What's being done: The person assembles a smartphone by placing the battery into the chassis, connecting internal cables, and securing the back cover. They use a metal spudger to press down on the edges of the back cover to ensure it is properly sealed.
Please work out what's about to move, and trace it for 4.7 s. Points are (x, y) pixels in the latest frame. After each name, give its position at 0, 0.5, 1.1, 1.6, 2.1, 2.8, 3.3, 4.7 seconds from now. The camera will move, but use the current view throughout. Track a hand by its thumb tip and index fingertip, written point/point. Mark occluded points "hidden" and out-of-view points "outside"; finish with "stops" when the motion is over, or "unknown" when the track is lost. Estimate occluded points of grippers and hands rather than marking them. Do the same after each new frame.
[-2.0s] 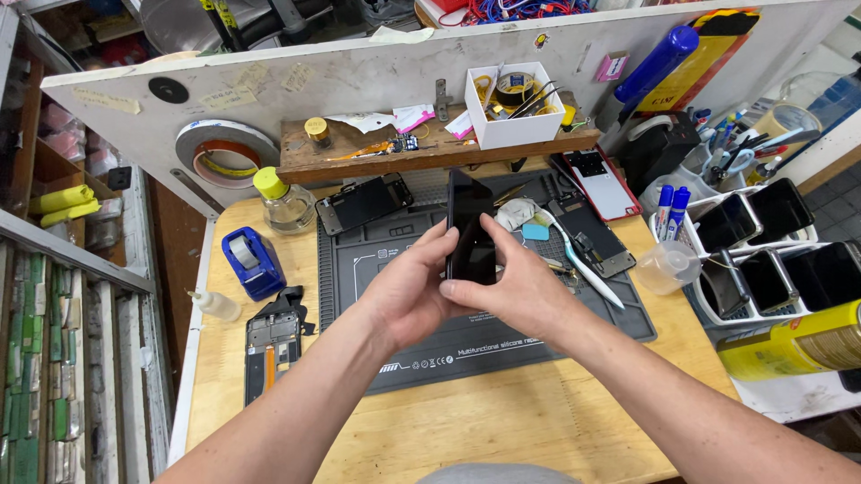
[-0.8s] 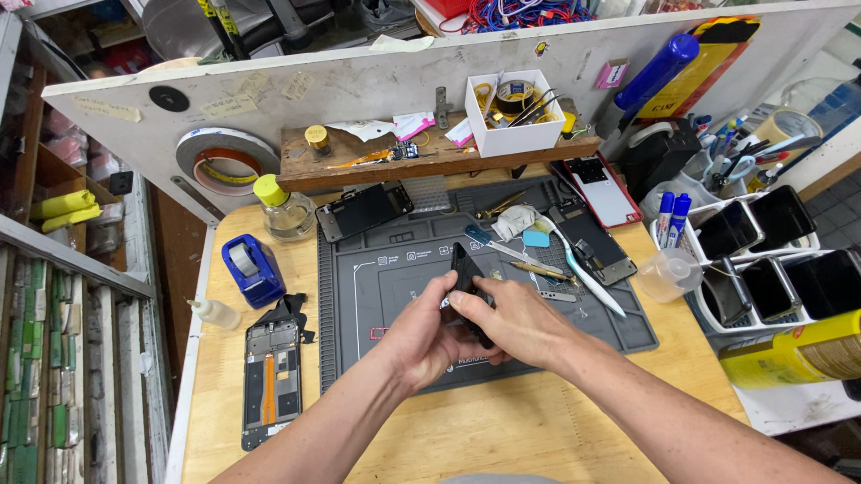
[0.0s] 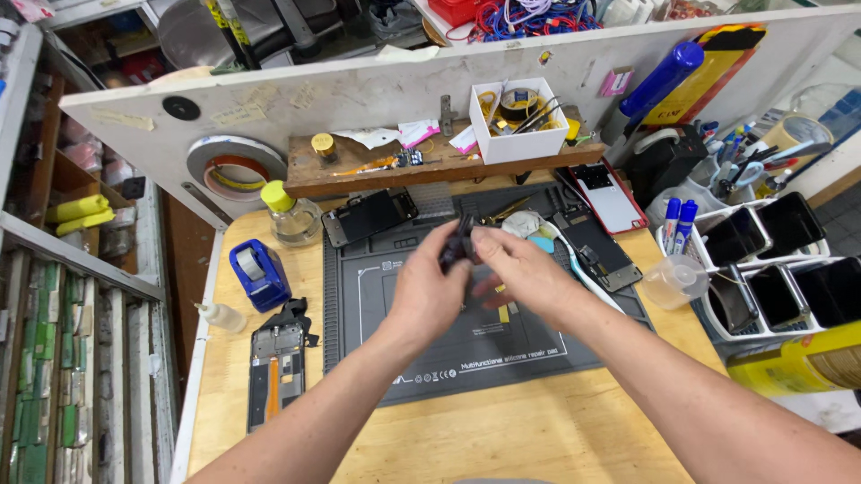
black smartphone: (459, 247) (440, 338) (463, 335) (447, 282) (438, 261) (437, 260) (438, 259) (443, 256)
flat metal spudger: (516, 256) (516, 256) (512, 254) (497, 264) (505, 229) (495, 220) (502, 213) (503, 182)
left hand: (476, 267)/(454, 222) (471, 300)/(458, 292) (483, 361)/(450, 314) (452, 286)/(452, 266) (445, 263)/(447, 249) (454, 261)/(443, 252) (455, 261)/(442, 257) (451, 258)/(447, 246)
right hand: (484, 240)/(472, 233) (549, 306)/(551, 291) (529, 270)/(528, 255) (520, 270)/(512, 258) (513, 228)/(519, 220) (489, 226)/(494, 222) (492, 222)/(497, 220) (493, 193)/(482, 190)

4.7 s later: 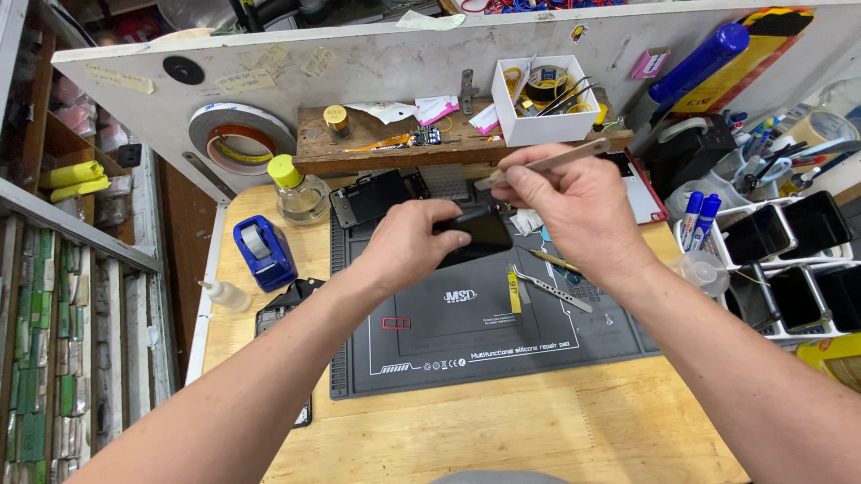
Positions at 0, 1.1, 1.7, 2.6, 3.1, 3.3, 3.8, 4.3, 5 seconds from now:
black smartphone: (455, 238) (449, 257) (441, 255) (447, 253) (443, 252) (441, 251) (486, 254) (464, 292) (467, 298)
flat metal spudger: (545, 163) (470, 244) (460, 241) (513, 217) (535, 207) (539, 204) (572, 195) (506, 213) (506, 220)
left hand: (464, 241)/(459, 228) (465, 263)/(458, 247) (464, 259)/(456, 242) (461, 275)/(454, 251) (464, 290)/(483, 228) (465, 288)/(478, 233) (512, 286)/(484, 222) (516, 257)/(482, 227) (506, 263)/(458, 227)
right hand: (517, 174)/(505, 170) (486, 259)/(478, 244) (476, 259)/(466, 244) (493, 258)/(487, 244) (516, 218)/(505, 224) (514, 219)/(506, 225) (556, 196)/(543, 203) (512, 226)/(490, 227) (508, 235)/(493, 245)

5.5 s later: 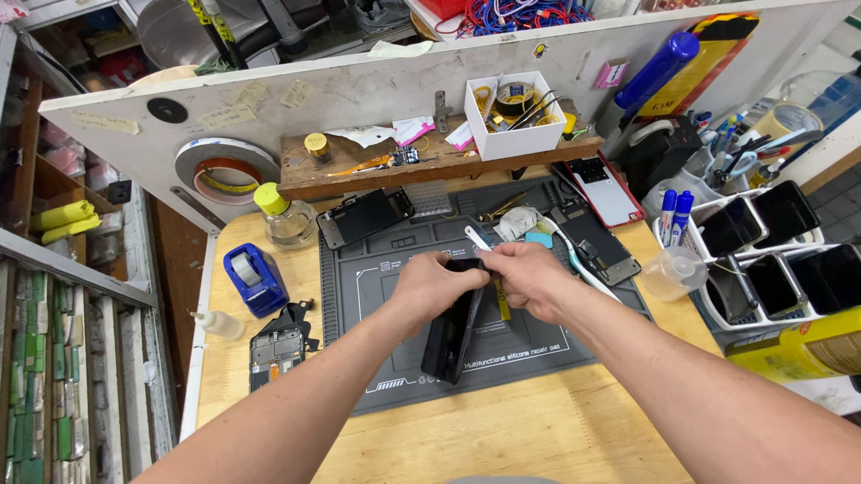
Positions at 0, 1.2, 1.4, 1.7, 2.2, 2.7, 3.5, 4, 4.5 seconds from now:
black smartphone: (453, 323) (443, 282) (440, 286) (434, 293) (435, 302) stops
flat metal spudger: (482, 245) (461, 269) (470, 271) (482, 273) stops
curved metal tweezers: (548, 288) (548, 288) (548, 288) (516, 271) (486, 315) (481, 313) (472, 308) (455, 294) (472, 303)
left hand: (483, 278)/(462, 277) (449, 235)/(409, 235) (446, 237)/(408, 228) (429, 243)/(395, 238) (420, 251)/(394, 258) stops
right hand: (484, 251)/(484, 262) (464, 278)/(458, 280) (465, 277)/(458, 280) (528, 281)/(531, 266) (478, 297)/(480, 284) (475, 295)/(474, 294) (470, 299)/(465, 300) (468, 299)/(470, 298) (472, 304)/(472, 303)

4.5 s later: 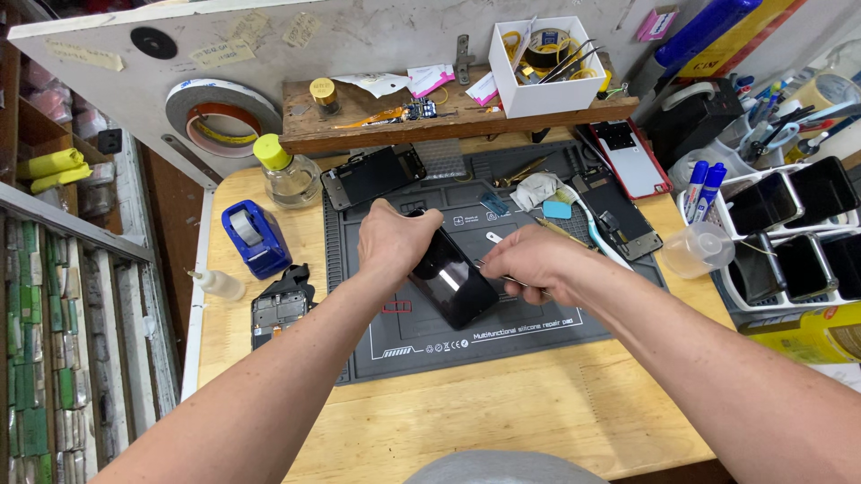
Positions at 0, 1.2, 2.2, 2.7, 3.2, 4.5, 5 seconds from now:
black smartphone: (448, 270) (446, 242) (454, 249) (461, 257) (458, 262) (453, 262) (449, 258)
curved metal tweezers: (498, 273) (490, 250) (496, 250) (500, 257) stops
left hand: (433, 219)/(399, 225) (420, 205)/(397, 216) (436, 202)/(413, 212) (449, 204)/(422, 205) (451, 210)/(431, 216) (449, 215)/(410, 205) (445, 215)/(436, 217)
right hand: (483, 272)/(483, 271) (482, 257)/(488, 246) (492, 255)/(493, 250) (499, 264)/(498, 265) (489, 267)/(487, 265) (491, 271)/(493, 272) (492, 271)/(489, 273)

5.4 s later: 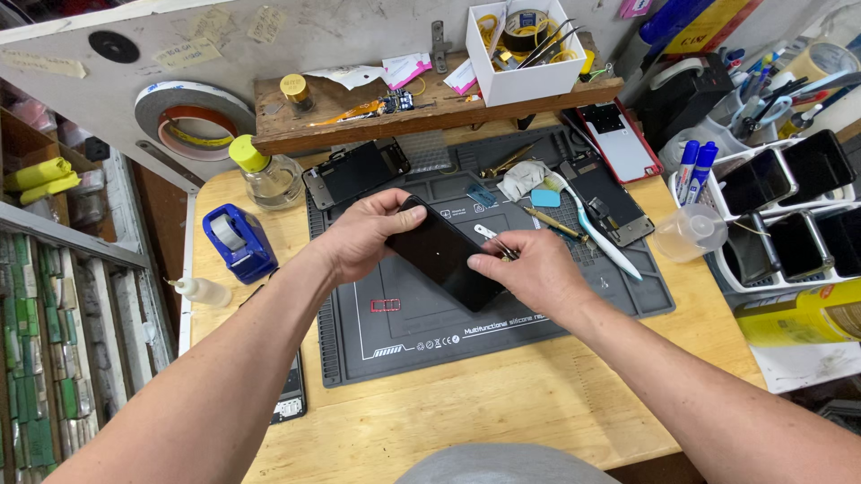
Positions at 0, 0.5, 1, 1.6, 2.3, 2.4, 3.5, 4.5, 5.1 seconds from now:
black smartphone: (441, 253) (454, 257) (453, 262) (445, 238) (459, 207) (466, 211) (447, 247) (473, 249) (473, 249)
curved metal tweezers: (504, 250) (506, 248) (493, 257) (500, 251) hidden hidden (551, 267) hidden hidden
blue tape dispenser: (239, 242) (239, 242) (239, 242) (239, 242) (239, 242) (239, 242) (239, 242) (239, 242) (214, 234)
left hand: (421, 211)/(420, 212) (428, 252)/(434, 235) (424, 263)/(429, 248) (419, 202)/(396, 198) (476, 246)/(448, 161) (462, 235)/(430, 166) (481, 257)/(429, 225) (270, 271)/(245, 262) (257, 253)/(244, 249)
right hand: (473, 263)/(484, 254) (480, 267)/(492, 255) (474, 274)/(487, 266) (469, 258)/(481, 249) (464, 210)/(459, 176) (471, 214)/(461, 177) (479, 294)/(465, 261) (360, 231)/(360, 228) (250, 225)/(258, 230)

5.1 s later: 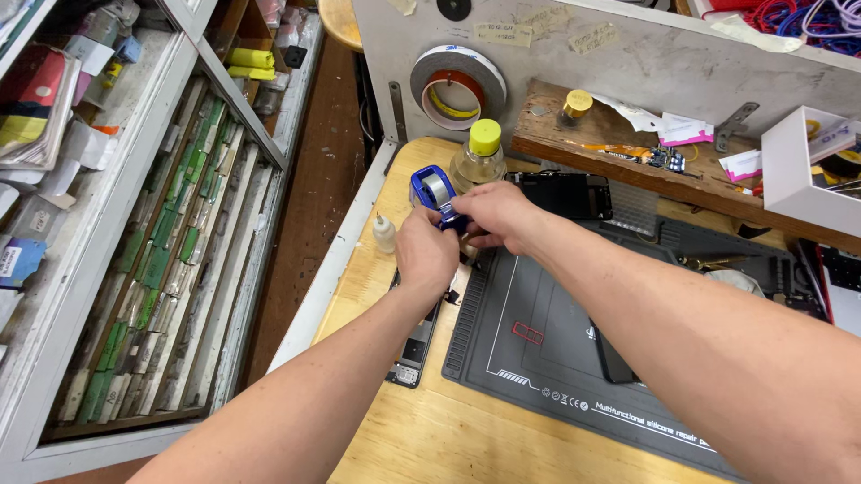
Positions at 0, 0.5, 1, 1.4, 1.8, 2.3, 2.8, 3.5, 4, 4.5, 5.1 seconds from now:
black smartphone: (619, 336) (619, 336) (619, 336) (619, 336) (601, 310) (597, 308) (604, 318) (609, 321) (606, 318) (596, 327) (585, 332)
flat metal spudger: (695, 351) (695, 351) (695, 351) (695, 351) (695, 351) (695, 351) (695, 351) (695, 351) (695, 351) (695, 351) (757, 325)
strip of clear tape: hidden (464, 213) (467, 221) (505, 227) (651, 324) (647, 316) (650, 310) (653, 307) hidden hidden hidden
left hand: (451, 230)/(440, 219) (457, 226)/(450, 218) (456, 230)/(450, 217) (462, 232)/(452, 215) (604, 304)/(576, 290) (662, 326)/(627, 315) (671, 337)/(624, 316) (674, 340)/(621, 313) (668, 341)/(612, 308) (647, 358)/(608, 265) (634, 330)/(620, 278)
right hand: (455, 202)/(457, 208) (467, 211)/(474, 214) (468, 223)/(464, 226) (507, 221)/(505, 221) (659, 324)/(653, 325) (658, 307)/(647, 310) (664, 293)/(656, 303) (657, 291)/(649, 295) (721, 301)/(707, 307) (704, 370)/(716, 356) (732, 340)/(726, 338)

